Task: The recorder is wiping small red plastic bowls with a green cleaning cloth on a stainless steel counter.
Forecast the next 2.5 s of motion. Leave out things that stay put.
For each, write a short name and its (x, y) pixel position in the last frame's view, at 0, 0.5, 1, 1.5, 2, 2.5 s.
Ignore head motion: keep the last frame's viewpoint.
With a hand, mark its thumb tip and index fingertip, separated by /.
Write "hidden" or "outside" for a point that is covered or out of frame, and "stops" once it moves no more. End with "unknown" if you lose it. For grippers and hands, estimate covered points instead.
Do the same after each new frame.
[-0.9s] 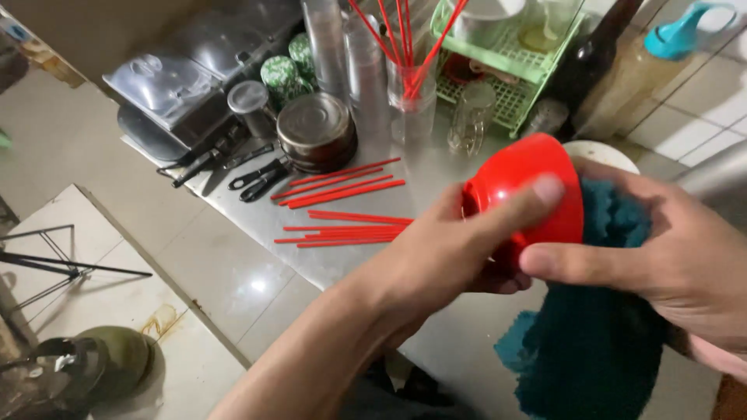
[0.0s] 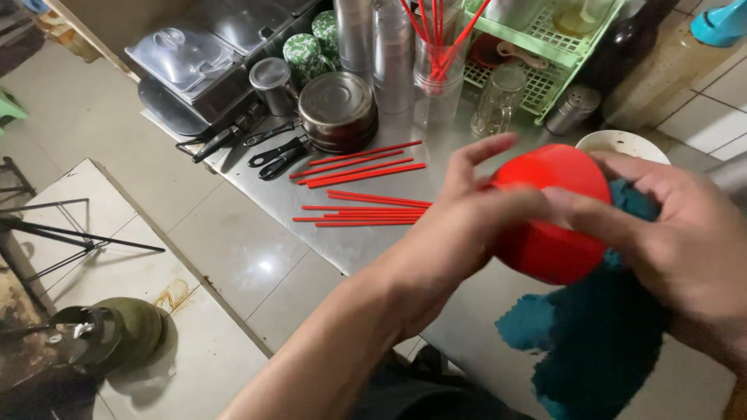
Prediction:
red plastic bowl: (551, 212) (506, 216) (495, 232) (458, 249) (482, 222) (471, 192)
dark green cleaning cloth: (595, 327) (531, 325) (482, 317) (452, 348) (443, 335) (441, 288)
left hand: (559, 189)/(508, 141) (494, 153)/(481, 144) (513, 273)/(507, 173) (455, 202)/(457, 266) (481, 187)/(472, 218) (438, 142)/(467, 181)
right hand: (574, 194)/(544, 179) (523, 171)/(494, 181) (536, 173)/(464, 208) (441, 263)/(468, 224) (445, 245)/(480, 200) (456, 192)/(479, 160)

